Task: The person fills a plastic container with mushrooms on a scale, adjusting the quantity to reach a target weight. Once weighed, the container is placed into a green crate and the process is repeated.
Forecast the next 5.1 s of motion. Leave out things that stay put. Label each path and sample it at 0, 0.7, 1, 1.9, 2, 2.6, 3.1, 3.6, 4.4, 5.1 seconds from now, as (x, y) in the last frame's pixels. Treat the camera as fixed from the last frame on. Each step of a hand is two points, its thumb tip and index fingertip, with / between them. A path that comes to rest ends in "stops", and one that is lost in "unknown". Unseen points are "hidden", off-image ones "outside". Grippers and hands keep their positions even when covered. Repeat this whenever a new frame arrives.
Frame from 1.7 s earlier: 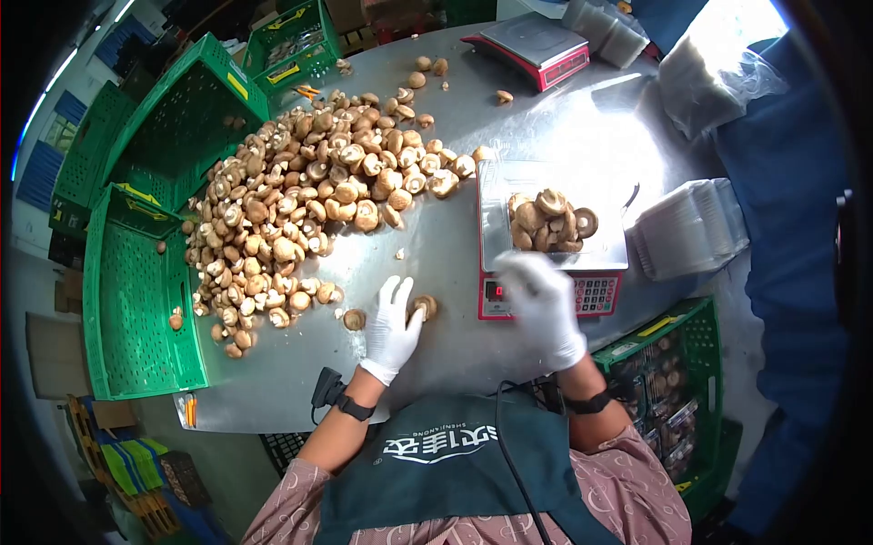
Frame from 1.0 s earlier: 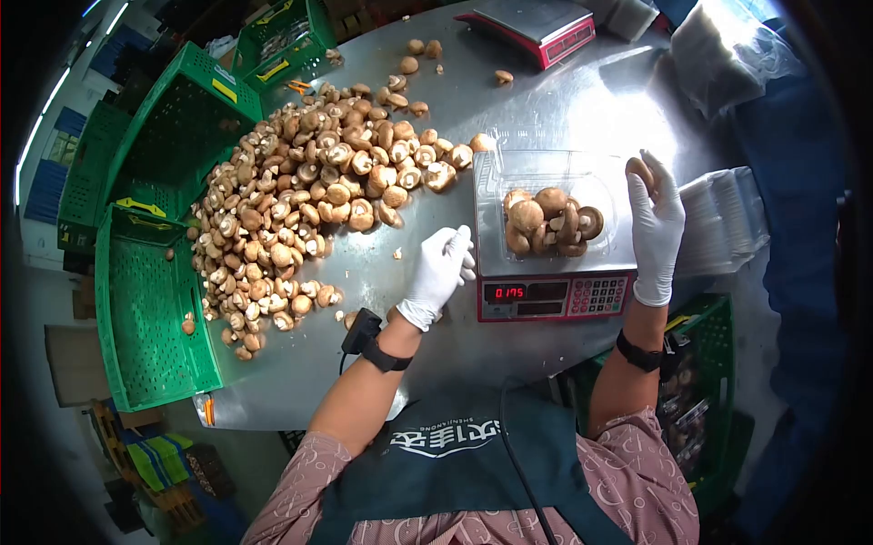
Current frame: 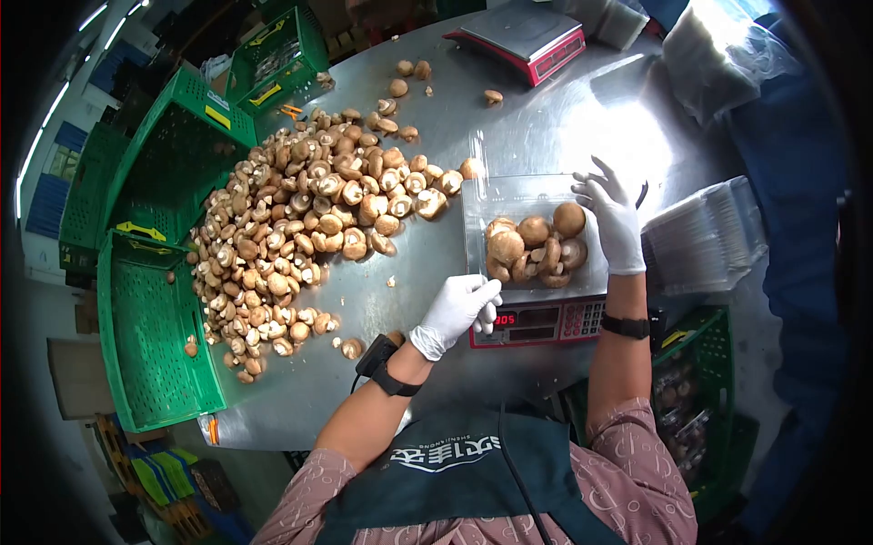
clear plastic clamshell container: (535, 244) (542, 253) (558, 321) (673, 398) (684, 394) hidden hidden hidden hidden hidden
clear plastic clamshell container: hidden hidden hidden hidden hidden (743, 237) (739, 224) (556, 249) stops
brown mushroom: (569, 219) (575, 232) (595, 292) hidden hidden hidden hidden hidden hidden hidden
handful of mushrooms: hidden hidden hidden hidden hidden (409, 341) (409, 341) (409, 341) (395, 333) (368, 339)
left hand: (496, 282)/(497, 303) (490, 285)/(491, 303) (497, 367)/(501, 369) (555, 438)/(557, 439) (523, 415)/(529, 416) (359, 368)/(373, 368) (358, 380)/(370, 378) (364, 379)/(376, 376) (365, 363)/(356, 345) (318, 331)/(316, 315)
right hand: (590, 182)/(588, 162) (594, 290)/(598, 264) (605, 370)/(607, 353) (673, 413)/(675, 407) (683, 408)/(683, 407) (725, 261)/(728, 256) (730, 239)/(730, 242) (608, 267)/(609, 261) (390, 351)/(382, 327) (359, 352)/(356, 337)

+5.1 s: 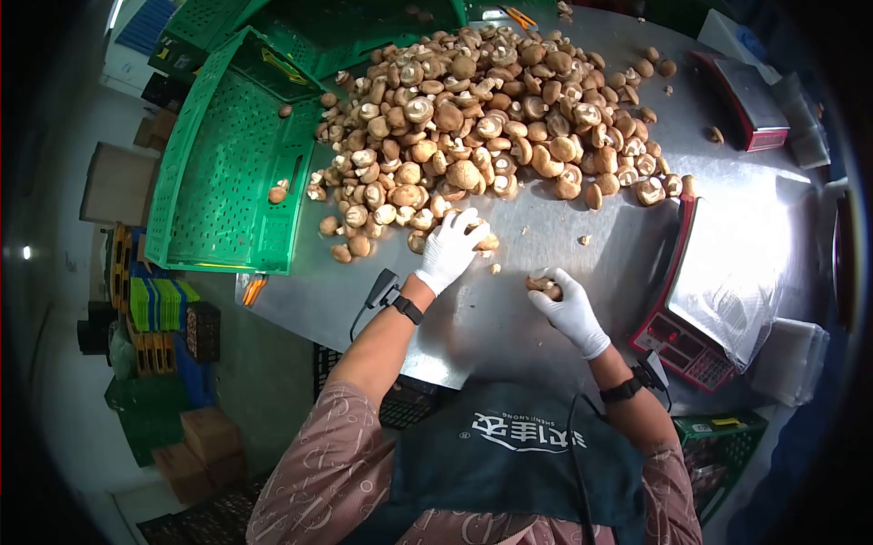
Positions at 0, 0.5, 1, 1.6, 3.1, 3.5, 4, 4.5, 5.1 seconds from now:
handful of mushrooms: (544, 286) (564, 323) (618, 321) (762, 311) (736, 329) stops
handful of mushrooms: (476, 237) (480, 269) (542, 280) (754, 300) (739, 293) stops
brown mushroom: hidden hidden hidden (482, 297) (440, 300) (331, 381) hidden hidden hidden
handful of mushrooms: hidden hidden hidden hidden (422, 234) (422, 234) (419, 227) (417, 238) (506, 279)
handful of mushrooms: hidden hidden hidden hidden hidden hidden (462, 248) (472, 213) (551, 283)
left hand: (475, 247)/(485, 229) (476, 258)/(485, 257) (538, 276)/(553, 259) (751, 321)/(767, 294) (450, 304)/(441, 291) (342, 386)/(334, 374) (420, 239)/(401, 212) (402, 226)/(409, 214) (483, 244)/(510, 252)
right hand: (532, 296)/(536, 279) (561, 312)/(555, 303) (624, 315)/(620, 291) (756, 313)/(770, 298) (553, 314)/(550, 298) (483, 293)/(482, 288) (443, 273)/(432, 250) (452, 217)/(457, 194) (563, 266)/(539, 261)

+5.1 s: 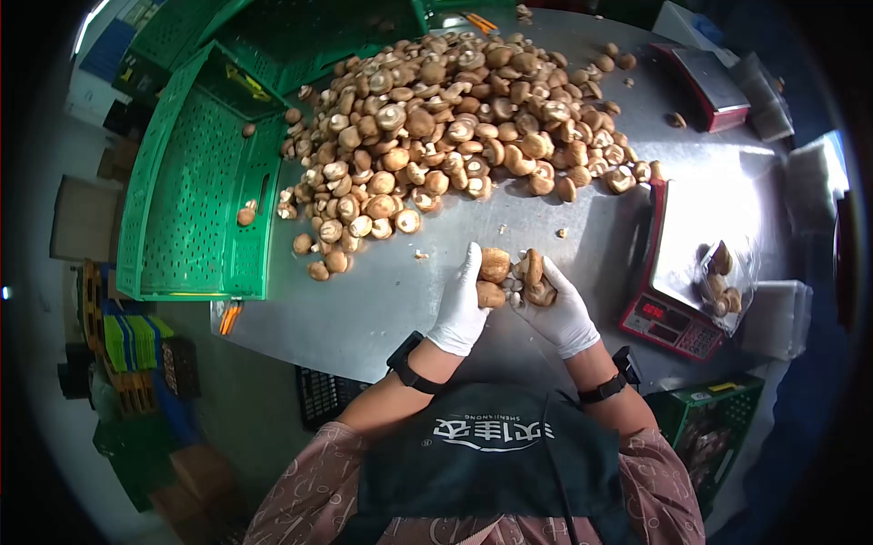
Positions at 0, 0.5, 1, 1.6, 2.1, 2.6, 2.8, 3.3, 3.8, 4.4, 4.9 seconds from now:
clear plastic clamshell container: (718, 286) (718, 286) (726, 285) (706, 274) (706, 274) (706, 274) (706, 274) (706, 274) (706, 274) (709, 271) (701, 275)
handful of mushrooms: (492, 278) (648, 291) (735, 273) (709, 268) hidden hidden hidden hidden hidden hidden hidden
handful of mushrooms: (535, 278) (642, 303) (711, 288) (711, 288) hidden hidden hidden hidden hidden hidden hidden
left hand: (467, 246)/(494, 250) (666, 274)/(658, 262) (725, 289)/(740, 259) (646, 282)/(654, 249) (447, 301)/(441, 283) (356, 245)/(336, 230) (373, 231)/(346, 212) (372, 229)/(345, 212) (581, 264)/(584, 243) (682, 252)/(674, 291) (675, 280)/(671, 289)
right hand: (548, 259)/(524, 257) (674, 312)/(672, 289) (755, 291)/(759, 285) (758, 302)/(759, 290) (665, 309)/(656, 301) (552, 351)/(549, 345) (605, 337)/(599, 328) (776, 306)/(768, 295) (750, 256)/(747, 250) (755, 297)/(760, 273) (726, 325)/(723, 311)

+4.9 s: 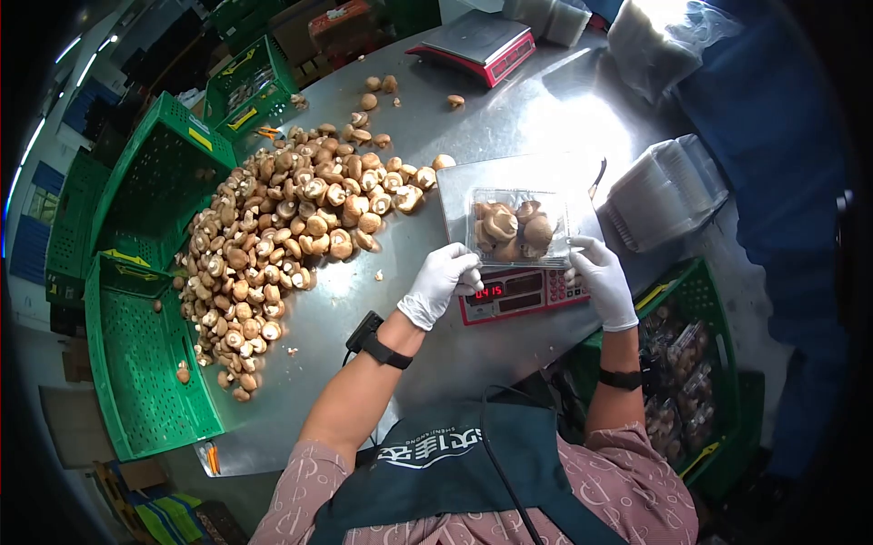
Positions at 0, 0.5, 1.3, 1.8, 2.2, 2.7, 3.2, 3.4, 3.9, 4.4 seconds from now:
clear plastic clamshell container: (517, 229) (408, 360) (410, 379) (432, 319) (568, 258) (707, 347) (563, 218) (561, 218) (561, 218) (580, 229)
left hand: (473, 258)/(477, 267) (382, 404)/(389, 409) (384, 415)/(392, 419) (395, 370)/(406, 376) (446, 328)/(461, 328) (444, 331)/(459, 337) (411, 360)/(428, 363) (378, 372)/(394, 371) (369, 370)/(387, 369) (380, 364)/(396, 365)
right hand: (571, 256)/(566, 243) (456, 378)/(457, 365) (453, 391)/(455, 400) (487, 343)/(486, 353) (612, 301)/(603, 316) (703, 391)/(695, 395) (603, 258)/(583, 270) (619, 269)/(590, 283) (610, 259)/(584, 278) (603, 271)/(596, 275)

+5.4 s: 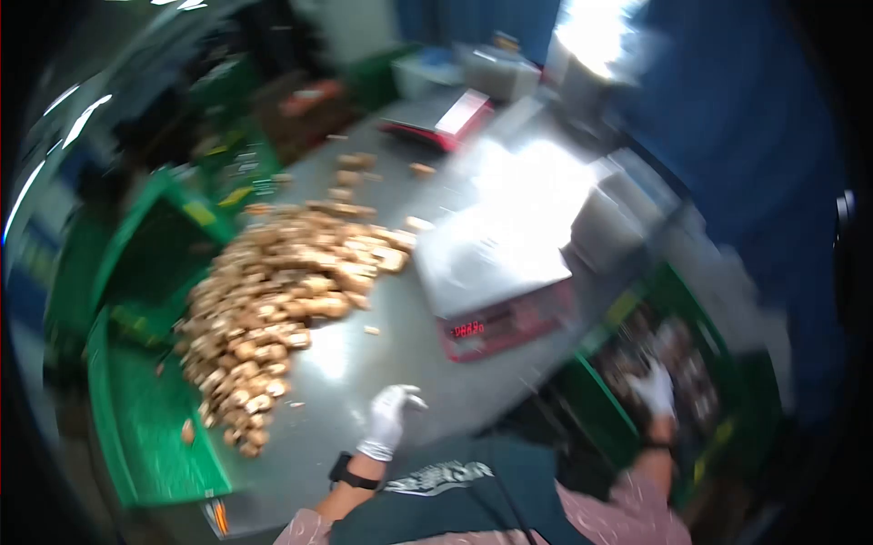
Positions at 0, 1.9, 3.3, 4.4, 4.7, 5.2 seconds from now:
clear plastic clamshell container: hidden hidden (608, 195) (505, 245) (498, 256) (498, 256)
left hand: (402, 391)/(416, 393) (377, 414)/(391, 412) (361, 420)/(375, 416) (354, 423)/(364, 417) (262, 390)/(248, 386) (211, 320)/(190, 323)
right hand: (631, 378)/(651, 360) (635, 309)/(640, 303) (631, 195)/(634, 196) (523, 287)/(521, 280) (437, 316)/(426, 302) (254, 336)/(246, 299)

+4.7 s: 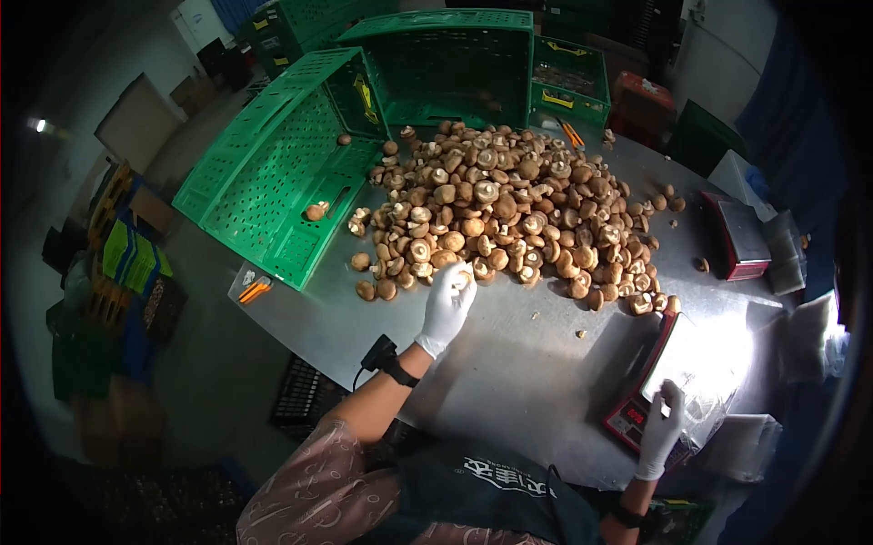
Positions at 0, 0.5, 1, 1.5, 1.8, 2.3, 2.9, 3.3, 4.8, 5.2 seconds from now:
bunch of mushrooms: (507, 218) (501, 210) (506, 250) (513, 329) (515, 336) stops
brown mushroom: hidden hidden hidden hidden hidden (606, 330) (606, 330) (599, 329) (510, 395) (503, 389)
left hand: (472, 285)/(463, 267) (483, 177)/(454, 153) (514, 260)/(506, 230) (503, 340)/(504, 311) (501, 360)/(503, 334) (496, 383)/(504, 357) (470, 378)/(476, 351) (459, 371)/(455, 343) (507, 403)/(514, 383) (497, 397)/(502, 379)
right hand: (654, 399)/(662, 384) (517, 239)/(547, 208) (513, 269)/(513, 234) (509, 339)/(509, 309) (514, 349)/(526, 313) (523, 375)/(540, 346) (594, 372)/(606, 359) (591, 335)/(609, 320) (561, 399)/(563, 399) (563, 402)/(566, 405)

